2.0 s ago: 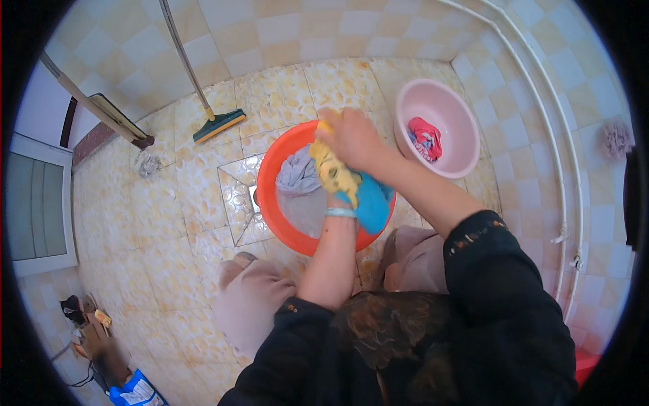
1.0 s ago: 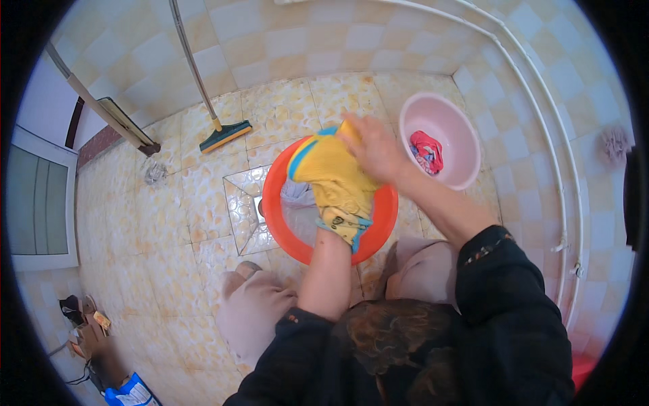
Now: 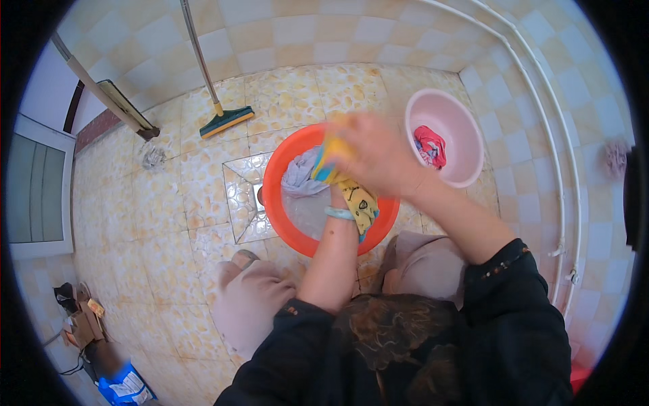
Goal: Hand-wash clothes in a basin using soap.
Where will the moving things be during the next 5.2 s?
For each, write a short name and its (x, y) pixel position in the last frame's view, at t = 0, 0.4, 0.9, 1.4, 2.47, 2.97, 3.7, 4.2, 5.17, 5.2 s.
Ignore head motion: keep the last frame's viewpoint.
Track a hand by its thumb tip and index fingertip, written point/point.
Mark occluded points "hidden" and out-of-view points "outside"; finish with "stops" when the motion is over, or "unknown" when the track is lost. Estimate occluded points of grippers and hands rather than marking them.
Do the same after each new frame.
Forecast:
yellow and blue garment: hidden hidden hidden hidden (347, 174) (333, 163) (329, 168) (324, 172) (333, 166) (334, 166)
yellow soap bar: (338, 142) (349, 153) (405, 135) (390, 164) (345, 121) (348, 160) (361, 152) (343, 149) (366, 127) (370, 126)
right hand: (331, 160)/(324, 124) (339, 170)/(337, 136) (402, 106)/(390, 113) (391, 133)/(373, 146) (337, 139)/(338, 105) (339, 177)/(333, 144) (352, 181)/(344, 138) (338, 169)/(330, 138) (377, 122)/(358, 124) (381, 117)/(364, 120)

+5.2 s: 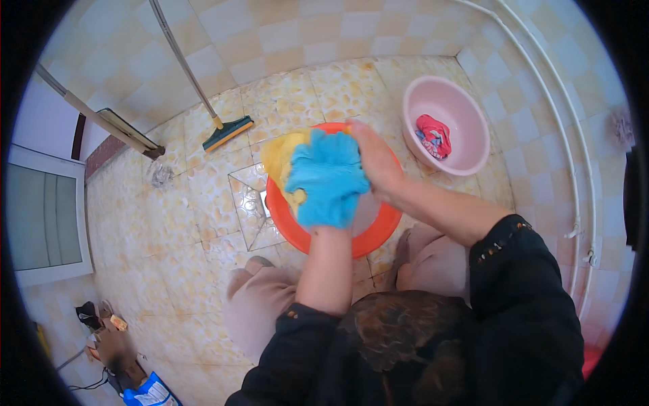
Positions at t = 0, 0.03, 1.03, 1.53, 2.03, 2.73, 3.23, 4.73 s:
yellow and blue garment: (317, 176) (320, 174) (323, 176) (317, 159) (350, 158) (310, 154) (349, 90) (293, 156)
yellow soap bar: (348, 130) (352, 128) (336, 154) (325, 177) (383, 157) (368, 142) (412, 67) (303, 201)
left hand: (339, 154)/(338, 156) (344, 156)/(345, 159) (337, 141)/(350, 140) (351, 156)/(354, 151) (349, 142)/(342, 130) (301, 125)/(297, 122) (306, 98)/(305, 79) (294, 132)/(314, 116)
right hand: (356, 124)/(341, 128) (361, 117)/(346, 123) (331, 177)/(323, 148) (327, 174)/(319, 143) (371, 124)/(354, 135) (372, 99)/(344, 123) (447, 37)/(404, 34) (306, 217)/(286, 184)

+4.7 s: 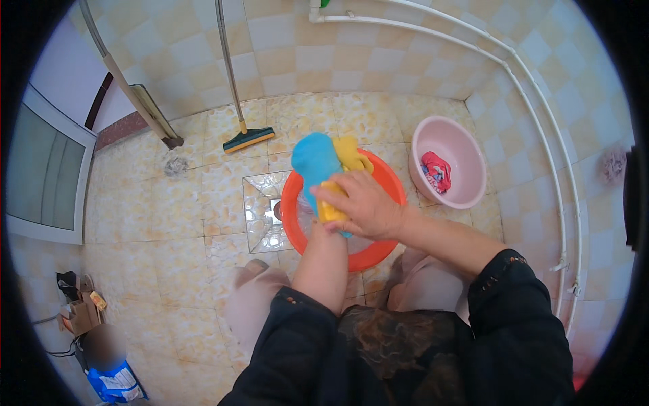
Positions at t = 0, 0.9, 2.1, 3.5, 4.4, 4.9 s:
yellow and blue garment: (327, 162) (365, 207) (373, 184) (372, 182) (356, 170) (353, 163)
yellow soap bar: (331, 202) (349, 170) (396, 129) (380, 141) (350, 205) (344, 192)
left hand: (333, 142)/(350, 132) (359, 156)/(366, 157) (398, 162)/(397, 151) (370, 165)/(375, 161) (344, 168)/(355, 159) (357, 165)/(367, 154)
right hand: (330, 216)/(319, 184) (347, 185)/(343, 162) (385, 139)/(385, 127) (364, 151)/(368, 132) (348, 227)/(336, 202) (340, 207)/(333, 178)

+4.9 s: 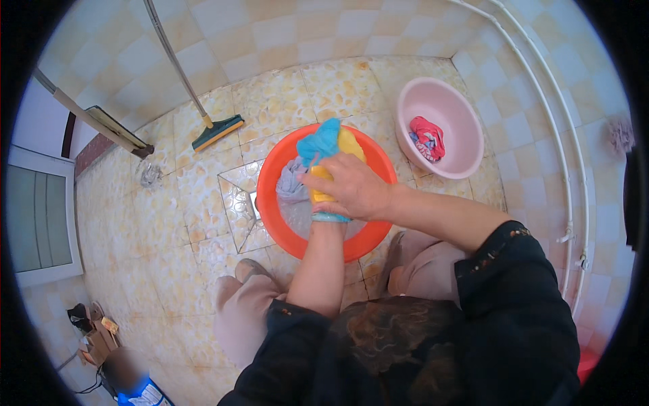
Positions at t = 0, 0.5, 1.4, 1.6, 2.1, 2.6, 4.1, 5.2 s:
yellow and blue garment: (329, 147) (338, 142) (341, 171) (323, 158) (344, 185) (343, 180) (325, 166) (345, 185)
yellow soap bar: (320, 185) (328, 187) (350, 106) (330, 175) (332, 128) (333, 129) (329, 175) (340, 121)
left hand: (333, 149)/(344, 134) (324, 154)/(337, 140) (333, 124)/(348, 115) (319, 139)/(330, 124) (331, 151)/(346, 137) (338, 145)/(350, 136) (332, 145)/(340, 136) (323, 171)/(344, 152)
right hand: (318, 202)/(305, 171) (334, 211)/(312, 187) (346, 114)/(342, 107) (325, 197)/(316, 161) (326, 143)/(323, 113) (329, 142)/(327, 121) (324, 193)/(316, 158) (334, 124)/(332, 123)

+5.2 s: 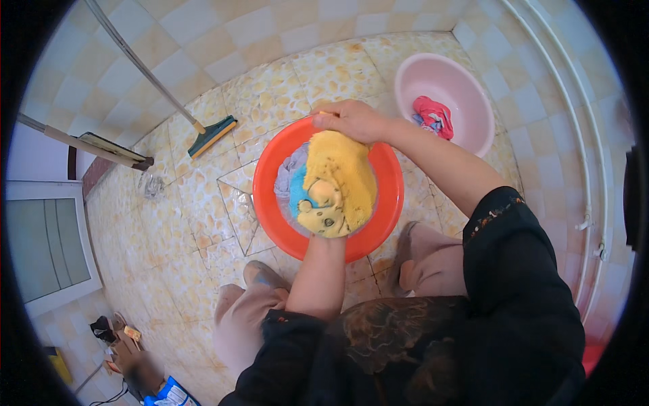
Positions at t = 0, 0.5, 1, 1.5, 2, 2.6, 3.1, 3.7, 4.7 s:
yellow and blue garment: (335, 186) (315, 163) (323, 165) (327, 179) (338, 178) (351, 190) (343, 184) (350, 173) (319, 151)
yellow soap bar: (323, 115) (311, 205) (319, 200) (350, 118) (327, 135) (342, 128) (333, 146) (358, 124) (391, 132)
left hand: (308, 175)/(331, 149) (307, 176)/(325, 154) (317, 163)/(333, 145) (317, 141)/(330, 128) (325, 154)/(340, 143) (344, 161)/(364, 157) (338, 164)/(354, 154) (330, 158)/(349, 144) (317, 144)/(317, 136)
right hand: (315, 121)/(316, 117) (316, 231)/(292, 205) (321, 227)/(302, 200) (338, 135)/(332, 111) (320, 148)/(318, 119) (332, 140)/(336, 118) (327, 169)/(321, 139) (343, 128)/(345, 116) (390, 93)/(364, 99)

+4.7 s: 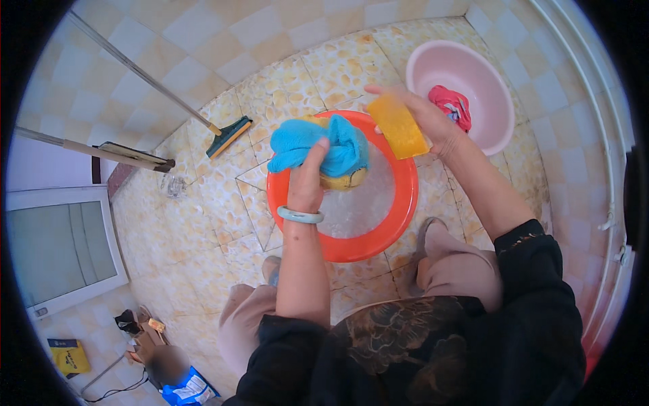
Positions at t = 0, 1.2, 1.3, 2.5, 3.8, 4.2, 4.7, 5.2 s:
yellow and blue garment: (324, 150) (313, 87) (306, 82) (263, 159) (322, 165) (310, 168) (297, 153) (317, 148)
yellow soap bar: (398, 127) (424, 61) (428, 61) (283, 188) (322, 100) (319, 139) (310, 171) (313, 170)
left hand: (322, 144)/(323, 134) (257, 126)/(258, 119) (239, 122)/(244, 115) (289, 128)/(297, 124) (352, 134)/(338, 114) (315, 141)/(317, 127) (301, 140)/(306, 125) (325, 135)/(338, 122)
right hand: (392, 86)/(368, 94) (461, 5)/(382, 13) outside/(379, 5) (249, 162)/(242, 149) (315, 118)/(308, 86) (319, 159)/(300, 131) (311, 190)/(296, 157) (312, 176)/(298, 140)

